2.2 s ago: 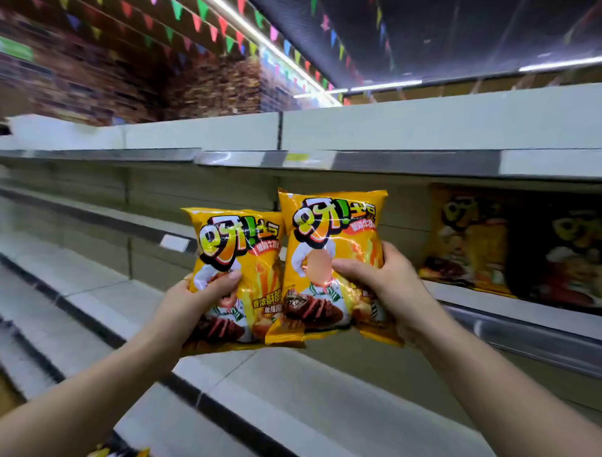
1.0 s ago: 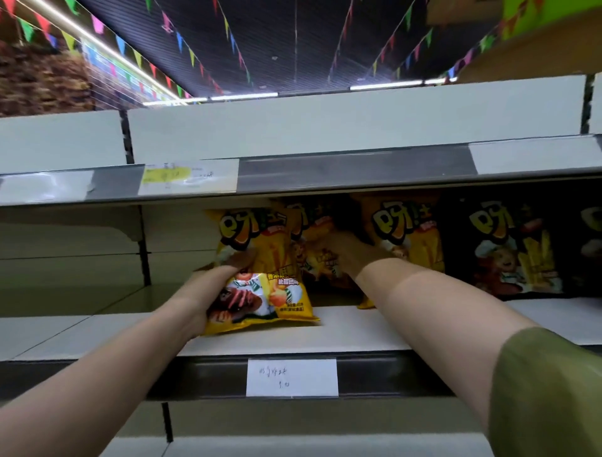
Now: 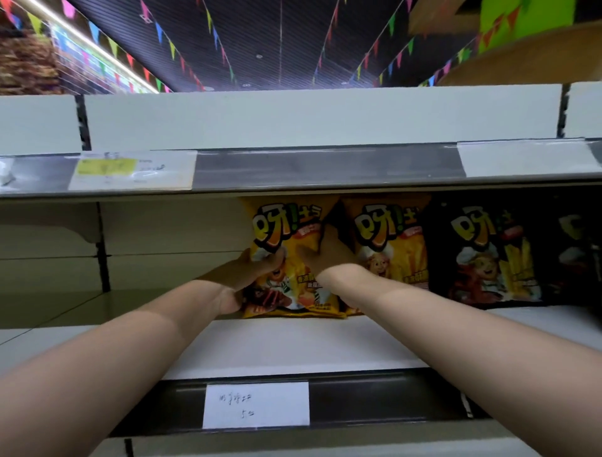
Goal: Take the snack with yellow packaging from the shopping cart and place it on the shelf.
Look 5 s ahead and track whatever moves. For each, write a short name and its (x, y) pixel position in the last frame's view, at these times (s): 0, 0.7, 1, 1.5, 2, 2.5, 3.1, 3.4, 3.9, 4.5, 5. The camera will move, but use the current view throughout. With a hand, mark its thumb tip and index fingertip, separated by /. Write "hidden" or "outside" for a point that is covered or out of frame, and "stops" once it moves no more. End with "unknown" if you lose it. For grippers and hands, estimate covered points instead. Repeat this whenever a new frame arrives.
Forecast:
left hand: (294, 257)/(284, 255) (267, 254)/(235, 251) (211, 354)/(159, 334) unknown
right hand: (296, 243)/(320, 224) (308, 250)/(314, 271) (216, 325)/(230, 272) unknown

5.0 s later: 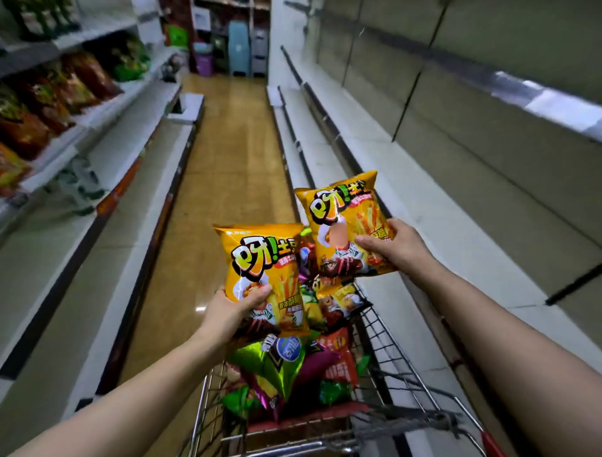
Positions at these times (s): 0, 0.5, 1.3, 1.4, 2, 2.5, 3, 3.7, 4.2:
yellow snack bag: (265, 281) (350, 213) hidden hidden outside hidden hidden hidden hidden
yellow snack bag: (345, 229) (464, 192) hidden hidden hidden hidden hidden hidden hidden
left hand: (272, 291)/(261, 284) (365, 222)/(336, 205) unknown
right hand: (353, 238)/(368, 228) (477, 207)/(507, 189) unknown

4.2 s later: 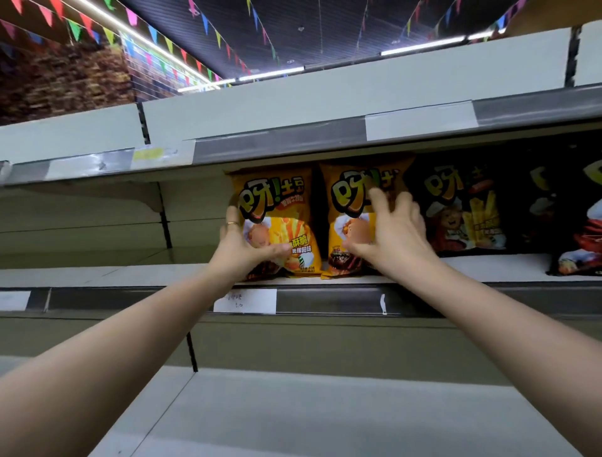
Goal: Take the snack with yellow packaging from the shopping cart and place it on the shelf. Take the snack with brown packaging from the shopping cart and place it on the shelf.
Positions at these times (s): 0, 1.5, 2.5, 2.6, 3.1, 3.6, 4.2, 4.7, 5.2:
left hand: (298, 248)/(245, 199) outside outside outside outside outside outside outside outside
right hand: (343, 239)/(369, 188) outside outside outside outside outside outside outside outside

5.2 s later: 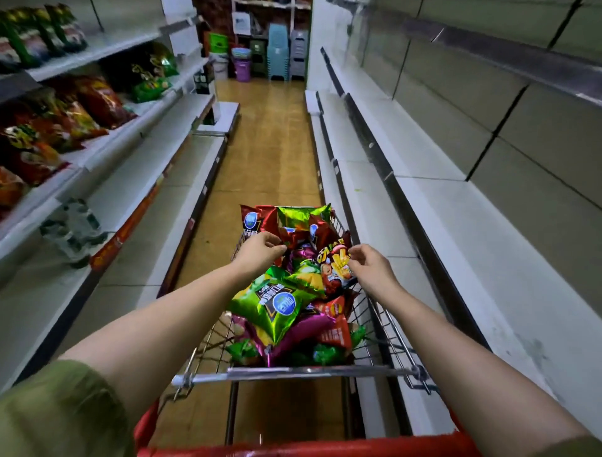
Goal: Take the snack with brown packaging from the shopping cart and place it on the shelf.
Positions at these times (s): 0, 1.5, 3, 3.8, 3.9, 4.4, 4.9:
brown snack bag: (336, 262) (321, 244) (601, 313) hidden hidden hidden hidden
left hand: (285, 245)/(280, 241) (314, 243)/(305, 250) (559, 373)/(569, 337) unknown
right hand: (350, 260)/(347, 250) (320, 250)/(340, 231) (553, 418)/outside unknown

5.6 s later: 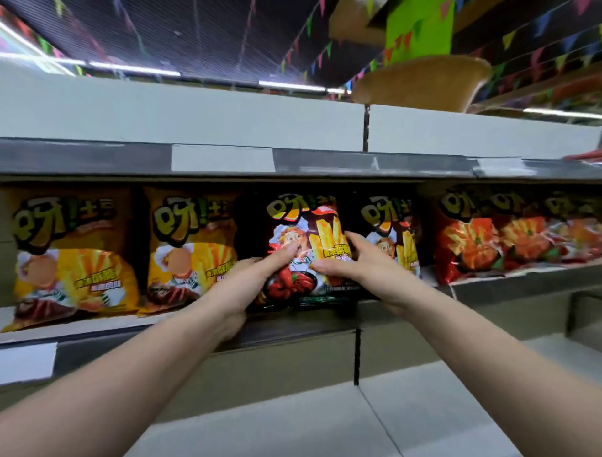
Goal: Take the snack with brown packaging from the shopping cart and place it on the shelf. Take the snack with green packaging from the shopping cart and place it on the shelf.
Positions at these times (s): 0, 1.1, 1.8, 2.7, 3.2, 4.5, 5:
left hand: (302, 252)/(303, 270) (298, 261)/(266, 251) outside unknown
right hand: (308, 264)/(320, 240) (308, 255)/(329, 218) outside unknown

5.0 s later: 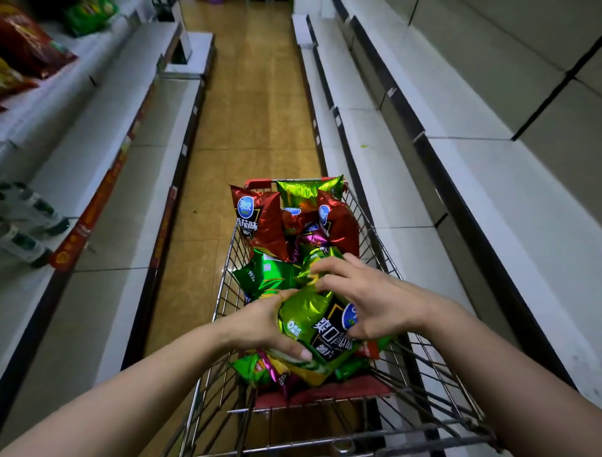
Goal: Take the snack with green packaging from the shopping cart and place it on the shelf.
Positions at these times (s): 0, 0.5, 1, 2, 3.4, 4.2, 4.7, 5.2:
green cucumber chip bag: (318, 330) (299, 291) (264, 286) (258, 294) (395, 316) hidden hidden hidden
green cucumber chip bag: (320, 261) hidden hidden (323, 276) outside hidden hidden hidden
left hand: (311, 355)/(306, 289) (294, 314)/(296, 306) (260, 303)/(261, 291) (262, 308)/(240, 297) (442, 364)/(358, 262) unknown
right hand: (346, 327)/(311, 285) (327, 248)/(350, 222) (286, 242)/(296, 228) (314, 263)/(338, 273) outside unknown

